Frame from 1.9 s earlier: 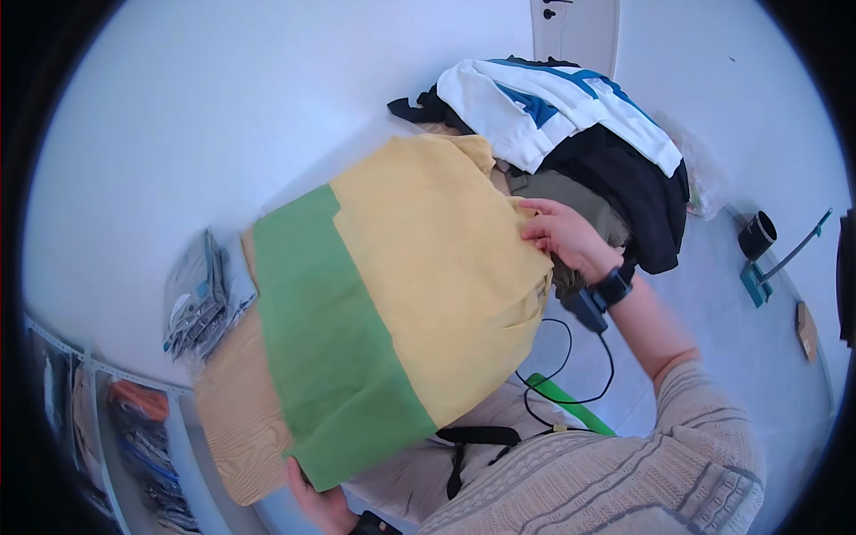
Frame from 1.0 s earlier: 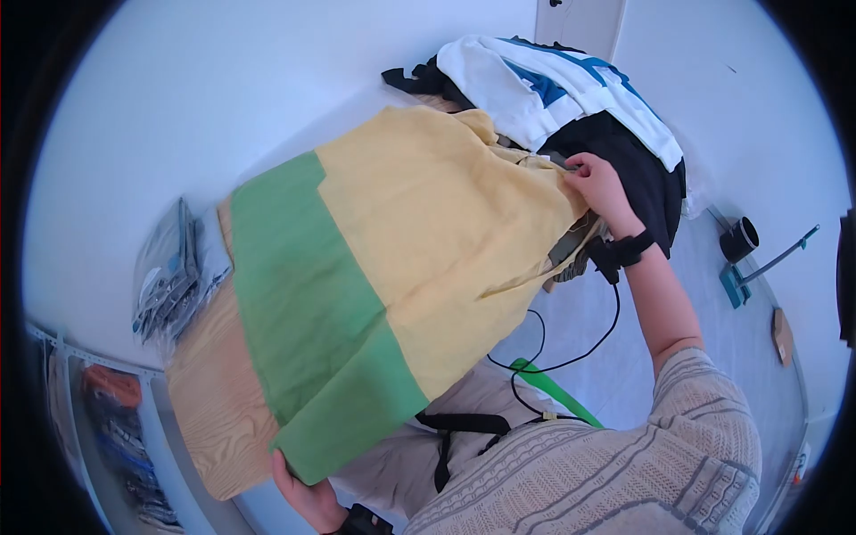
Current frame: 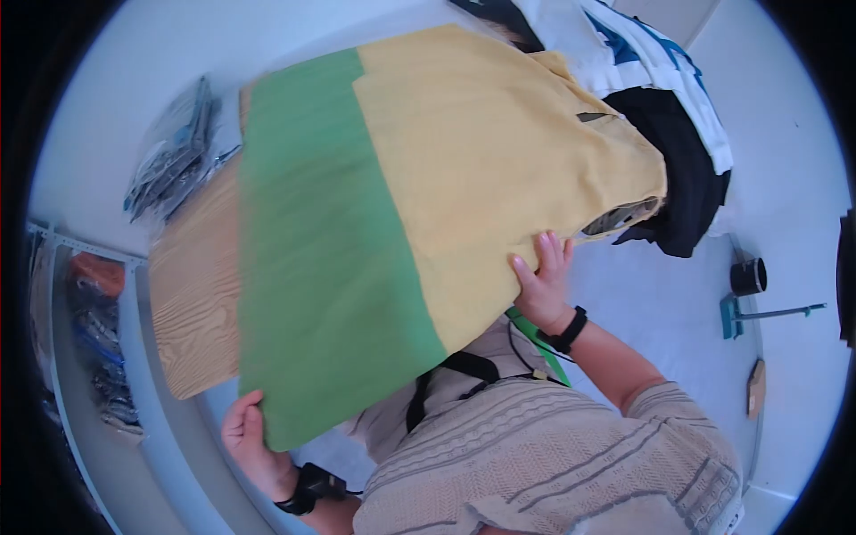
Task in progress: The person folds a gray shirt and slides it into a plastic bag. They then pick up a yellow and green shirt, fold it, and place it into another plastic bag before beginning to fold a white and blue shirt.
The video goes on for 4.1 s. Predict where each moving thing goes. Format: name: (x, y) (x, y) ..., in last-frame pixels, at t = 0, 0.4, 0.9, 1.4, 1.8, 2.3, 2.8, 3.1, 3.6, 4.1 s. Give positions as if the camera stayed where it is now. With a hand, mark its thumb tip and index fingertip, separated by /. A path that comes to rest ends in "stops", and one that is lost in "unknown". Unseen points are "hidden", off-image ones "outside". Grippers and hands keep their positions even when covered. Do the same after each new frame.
yellow and green shirt: (415, 214) (430, 220) (372, 195) (374, 148) (370, 148) (397, 132) (404, 156) (408, 170) (392, 146) (412, 178)
left hand: (250, 408)/(249, 390) (255, 438)/(245, 409) (188, 387)/(197, 375) (233, 196)/(239, 198) (243, 250)/(235, 220) (142, 223)/(140, 197) (254, 82)/(265, 70) (269, 98)/(277, 80) (231, 91)/(227, 84) (242, 280)/(260, 264)
right hand: (512, 274)/(502, 259) (593, 247)/(585, 226) (625, 208)/(608, 205) (530, 121)/(528, 129) (539, 139)/(540, 137) (570, 33)/(570, 35) (460, 42)/(466, 35) (455, 49)/(451, 37) (488, 24)/(494, 14) (555, 170)/(544, 163)

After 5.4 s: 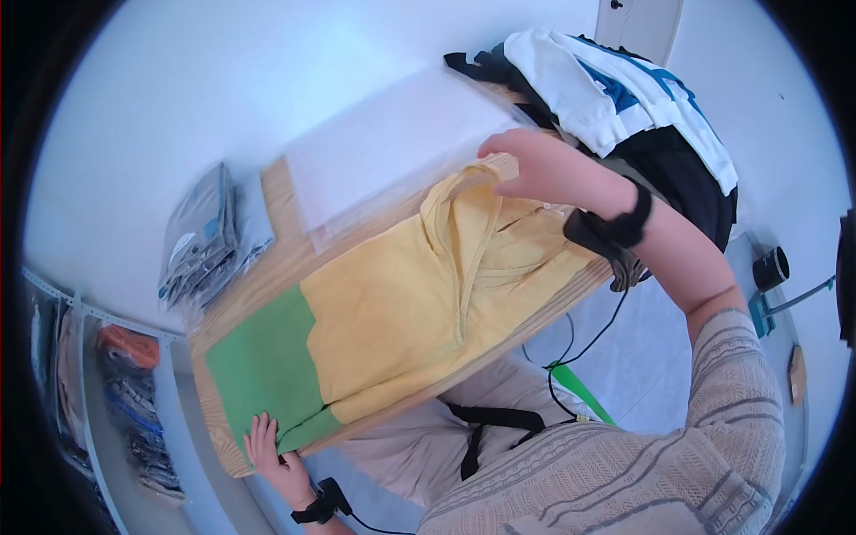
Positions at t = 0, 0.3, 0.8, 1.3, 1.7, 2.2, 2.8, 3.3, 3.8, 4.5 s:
left hand: (283, 449)/(275, 421) (278, 446)/(270, 424) (277, 445)/(274, 439) (330, 441)/(325, 402) (459, 355)/(436, 322) (461, 387)/(434, 338) (427, 403)/(386, 358) (425, 403)/(384, 360) (548, 387)/(553, 333) (596, 329)/(552, 259)
right hand: (499, 183)/(493, 168) (498, 158)/(488, 150) (560, 204)/(551, 188) (476, 362)/(458, 342) (475, 363)/(466, 346) (473, 360)/(466, 346) (605, 252)/(595, 212) (517, 198)/(547, 194) (554, 191)/(530, 180) (505, 151)/(496, 156)

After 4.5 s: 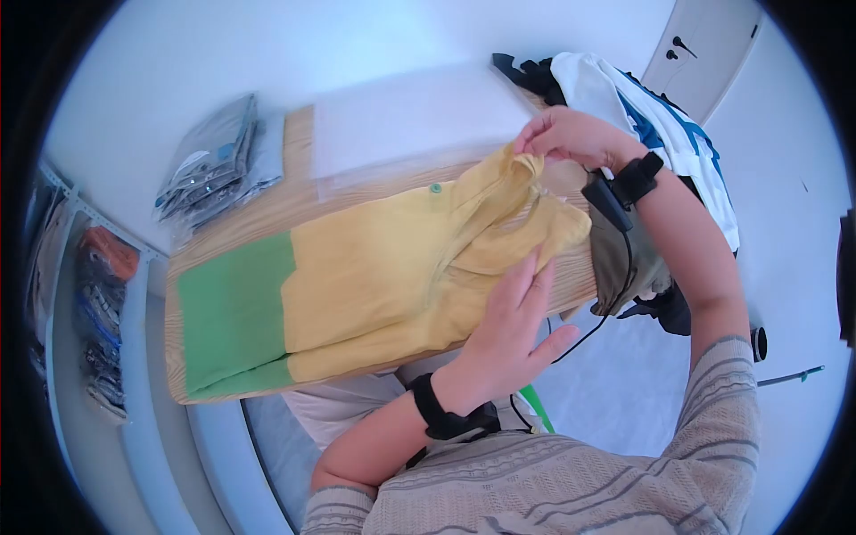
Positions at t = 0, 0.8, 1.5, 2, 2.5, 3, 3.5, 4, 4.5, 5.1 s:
yellow and green shirt: (381, 281) (282, 315) (284, 303) (281, 307) (332, 284) (340, 296) (365, 273) (360, 272) (359, 268) (382, 264)
left hand: (572, 336)/(546, 259) (322, 379)/(287, 352) (198, 366)/(175, 366) (186, 345)/(185, 332) (386, 321)/(373, 272) (417, 415)/(426, 399) (428, 411)/(444, 392) (423, 378)/(412, 345) (367, 351)/(348, 321) (329, 350)/(296, 317)
right hand: (528, 152)/(518, 154) (323, 224)/(320, 215) (347, 360)/(327, 324) (328, 391)/(292, 351) (416, 249)/(399, 239) (379, 220)/(377, 234) (419, 199)/(410, 210) (425, 188)/(422, 205) (441, 202)/(434, 211) (451, 201)/(447, 208)

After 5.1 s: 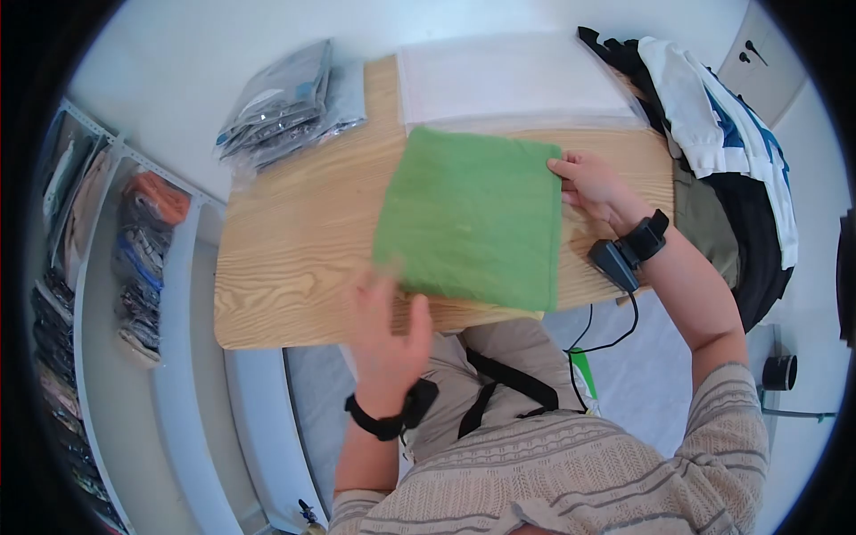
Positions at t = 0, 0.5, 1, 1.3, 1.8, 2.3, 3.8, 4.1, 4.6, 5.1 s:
yellow and green shirt: (471, 218) (470, 224) (464, 229) (451, 227) (433, 234) (433, 236) (592, 236) (614, 219) stops
left hand: (419, 300)/(392, 260) (366, 299)/(376, 250) (390, 311)/(417, 273) (427, 308)/(452, 275) (418, 311)/(430, 311) (411, 311)/(422, 312) (406, 227)/(412, 185) (410, 132)/(412, 111) (433, 120)/(430, 122) (442, 121)/(431, 123)
right hand: (549, 163)/(544, 169) (547, 161)/(541, 166) (566, 159)/(564, 145) (438, 139)/(440, 137) (390, 141)/(388, 141) (397, 246)/(389, 195) (648, 274)/(634, 248) (647, 256)/(649, 235) stops

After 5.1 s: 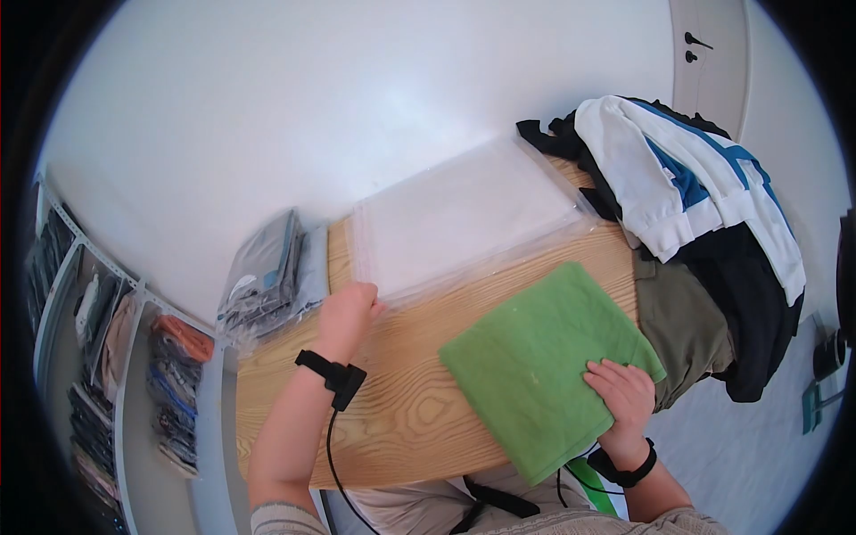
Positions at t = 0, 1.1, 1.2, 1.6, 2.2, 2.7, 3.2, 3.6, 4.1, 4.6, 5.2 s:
yellow and green shirt: (551, 368) (552, 375) (552, 376) (533, 395) (555, 429) (551, 433) (531, 435) (574, 407) (631, 378) (608, 396) (613, 398)
clear plastic bag: (465, 217) (425, 347) (408, 363) (386, 385) (381, 393) (381, 393) (381, 393) (381, 393) (417, 391) stops
left hand: (377, 303)/(368, 306) (389, 444)/(387, 412) (387, 457)/(382, 424) (399, 489)/(378, 454) (442, 498)/(420, 455) (528, 499)/(534, 472) (519, 492)/(518, 486) (359, 498)/(353, 476) (423, 498)/(419, 473) (409, 494)/(402, 463) (399, 482)/(395, 464)
right hand: (593, 396)/(590, 379) (596, 399)/(587, 382) (597, 401)/(587, 384) (589, 429)/(556, 412) (625, 451)/(589, 448) (642, 434)/(621, 425) (572, 409)/(550, 398) (649, 424)/(646, 409) (650, 427)/(663, 392) (647, 440)/(655, 426) (645, 441)/(653, 429)

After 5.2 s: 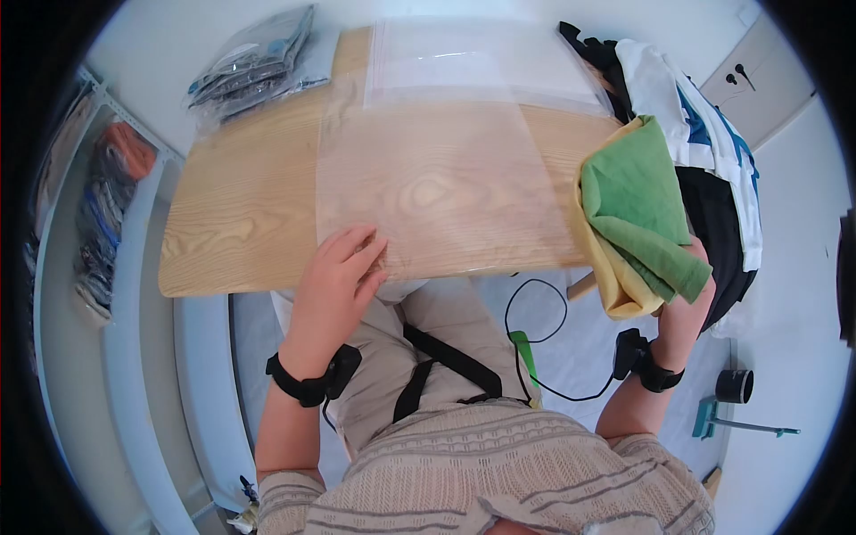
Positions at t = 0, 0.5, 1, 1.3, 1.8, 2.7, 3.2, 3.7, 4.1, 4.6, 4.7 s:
yellow and green shirt: (635, 218) (641, 219) (689, 208) (668, 203) (636, 204) (623, 205) (664, 215) (666, 220) stops
clear plastic bag: (431, 163) (430, 164) (473, 126) (389, 41) (241, 15) (374, 83) (513, 101) (522, 79) (482, 135) (471, 139) (474, 138)
left hand: (378, 271)/(384, 241) (363, 249)/(365, 243) (324, 144)/(345, 139) (255, 162)/(260, 139) (183, 190)/(170, 173) (305, 168)/(309, 150) (420, 205)/(417, 186) (512, 200)/(501, 153) (443, 321)/(445, 264) (464, 273)/(467, 230) (462, 258)/(466, 218)
right hand: (657, 270)/(665, 260) (654, 267)/(662, 255) (684, 256)/(690, 237) (674, 249)/(683, 224) (652, 257)/(657, 230) (642, 260)/(646, 238) (671, 261)/(679, 236) (671, 265)/(681, 242) (672, 263)/(677, 246) (674, 266)/(681, 247) (667, 267)/(675, 246)

